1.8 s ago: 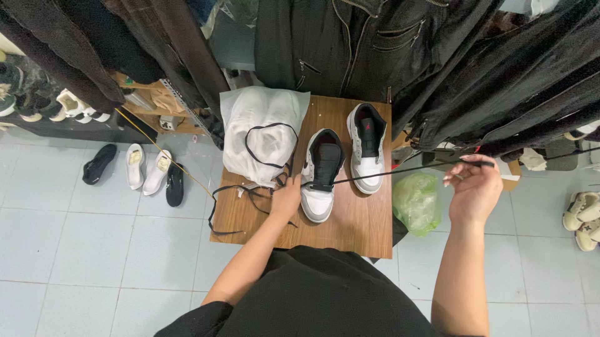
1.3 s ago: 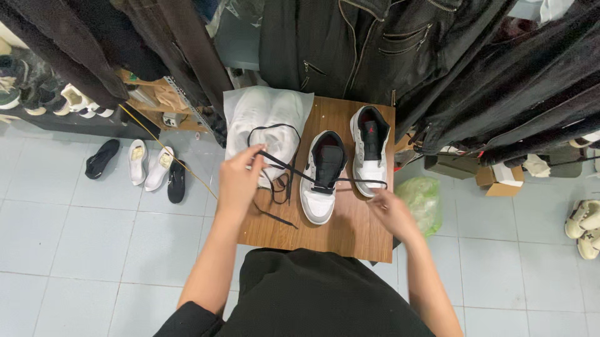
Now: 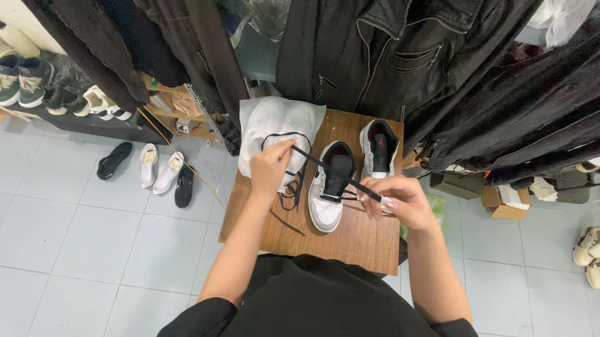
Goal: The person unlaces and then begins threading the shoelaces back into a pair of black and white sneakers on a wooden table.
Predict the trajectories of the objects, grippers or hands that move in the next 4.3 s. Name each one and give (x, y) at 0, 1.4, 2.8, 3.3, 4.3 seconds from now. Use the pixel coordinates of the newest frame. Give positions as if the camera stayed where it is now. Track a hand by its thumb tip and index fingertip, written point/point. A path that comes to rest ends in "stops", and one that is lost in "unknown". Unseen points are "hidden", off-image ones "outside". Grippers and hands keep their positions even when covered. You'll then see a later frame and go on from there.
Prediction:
black shoelace: (330, 173) (309, 200) (369, 187) (372, 193) (334, 195)
left hand: (290, 147)/(292, 139) (317, 186)/(314, 183) (320, 193)/(313, 184) (309, 183)/(305, 176) (323, 180)/(315, 187)
right hand: (384, 202)/(369, 200) (329, 201)/(331, 198) (554, 193)/(545, 183) (536, 200)/(532, 193) (333, 197)/(335, 193)

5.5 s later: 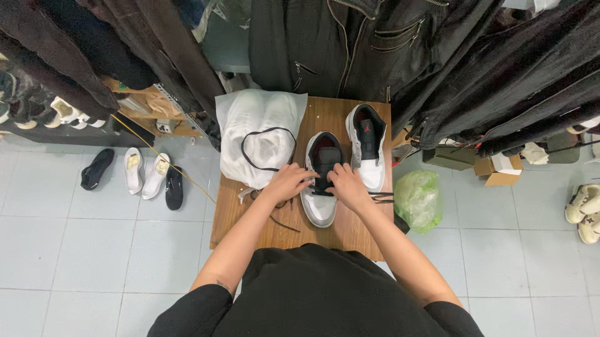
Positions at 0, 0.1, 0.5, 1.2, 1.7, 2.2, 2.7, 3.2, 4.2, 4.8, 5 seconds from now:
black shoelace: (326, 191) (327, 191) (325, 192) (342, 182) stops
left hand: (310, 183)/(317, 176) (312, 183)/(315, 176) (309, 181)/(312, 176) (311, 183)/(313, 176) (318, 191)/(314, 176) (318, 192)/(316, 187) (314, 191)/(310, 185) (311, 195)/(312, 189) (317, 190)/(317, 187) (318, 182)/(317, 178) (318, 182)/(317, 178)
right hand: (329, 192)/(332, 184) (329, 191)/(333, 187) (329, 193)/(329, 187) (372, 174)/(375, 173) (373, 183)/(375, 182) (345, 195)/(351, 191) (305, 220)/(341, 191) (306, 217)/(341, 192) (306, 218)/(340, 193) (349, 184)/(344, 191) (358, 179)/(353, 184)

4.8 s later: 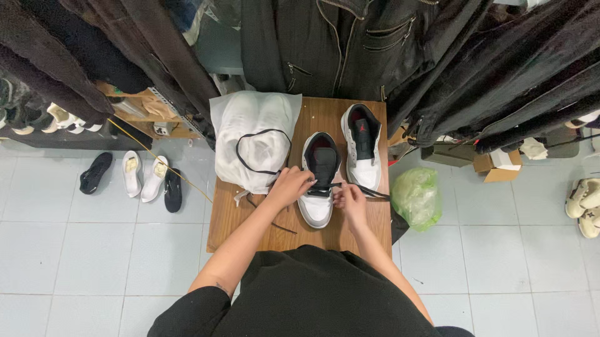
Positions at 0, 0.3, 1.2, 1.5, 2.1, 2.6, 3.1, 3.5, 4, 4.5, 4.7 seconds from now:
black shoelace: (337, 186) (338, 185) (339, 204) (316, 192) (315, 188) (319, 191) (319, 191) (319, 191) (305, 186) (339, 188) (330, 190)
left hand: (313, 184)/(312, 180) (313, 184)/(311, 180) (333, 197)/(330, 190) (251, 159)/(255, 158) (251, 184)/(248, 189) (309, 187)/(298, 169) (307, 187)/(303, 183) (292, 172)/(285, 179) (205, 157)/(191, 146) (341, 179)/(344, 187) (309, 181)/(310, 195)
right hand: (345, 185)/(340, 192) (354, 179)/(349, 185) (354, 221)/(354, 237) (396, 203)/(383, 219) (354, 194)/(357, 187) (335, 199)/(334, 203) (339, 195)/(343, 193) (341, 190)/(344, 190) (340, 185)/(345, 184) (392, 186)/(398, 195) (388, 199)/(393, 205)

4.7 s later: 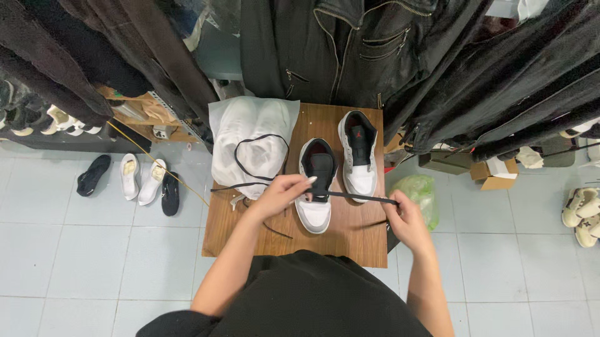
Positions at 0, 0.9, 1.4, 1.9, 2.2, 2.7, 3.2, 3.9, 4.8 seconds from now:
black shoelace: (328, 194) (307, 210) (306, 208) (308, 206) (309, 207) (310, 205) (280, 183) (294, 173) (302, 188)
left hand: (307, 184)/(308, 198) (257, 218)/(257, 226) (261, 219)/(258, 212) (323, 187)/(328, 175) (326, 191)/(327, 185) (313, 181)/(312, 182) (101, 176)/(112, 176) (119, 166)/(130, 162) (217, 157)/(218, 148)
right hand: (384, 203)/(390, 209) (364, 195)/(363, 196) (343, 190)/(345, 188) (336, 185)/(341, 181) (335, 186)/(342, 179) (339, 189)/(333, 181) (340, 191)/(334, 183) (352, 171)/(351, 169) (362, 212)/(366, 204)

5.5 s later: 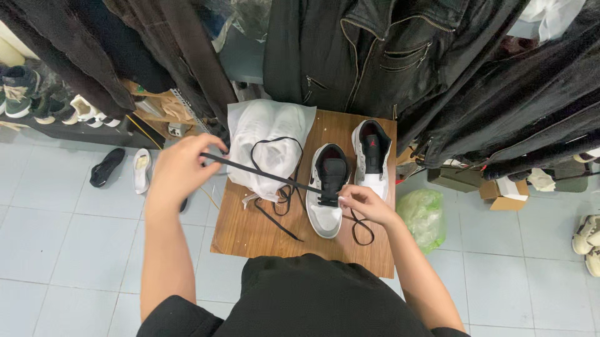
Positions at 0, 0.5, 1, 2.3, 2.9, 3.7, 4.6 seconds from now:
black shoelace: (302, 186) (328, 188) (316, 201) (299, 209) (300, 210) (298, 209) (301, 202)
left hand: (220, 163)/(222, 148) (287, 167)/(295, 155) (313, 194)/(314, 178) (315, 191)/(312, 189) (315, 192)/(312, 191) (315, 192)/(312, 190) (319, 189)/(314, 187)
right hand: (342, 200)/(344, 205) (369, 203)/(365, 208) (287, 217)/(290, 221) (325, 196)/(325, 191) stops

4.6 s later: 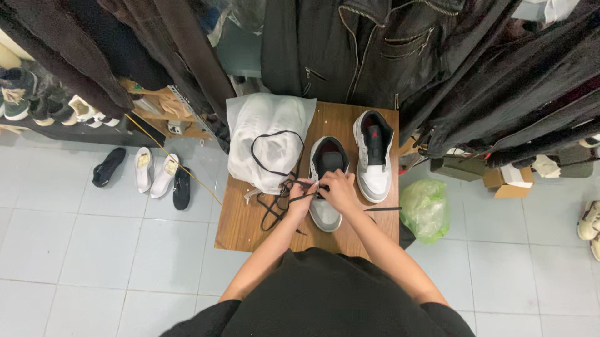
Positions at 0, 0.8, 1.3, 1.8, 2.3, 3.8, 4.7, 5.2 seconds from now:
black shoelace: (300, 198) (353, 182) (359, 189) (346, 189) (350, 206) stops
left hand: (318, 183)/(313, 181) (318, 186)/(311, 174) (317, 195)/(320, 183) (320, 184)/(320, 180) (325, 162)/(322, 146) (331, 165)/(324, 157) (347, 158)/(340, 154) (342, 190)/(351, 173)
right hand: (322, 191)/(321, 187) (534, 158)/(529, 165) (466, 168)/(488, 159) (354, 182)/(358, 183) (330, 219)/(347, 216) (315, 217)/(337, 211) (315, 219)/(338, 208) (317, 220)/(341, 208)

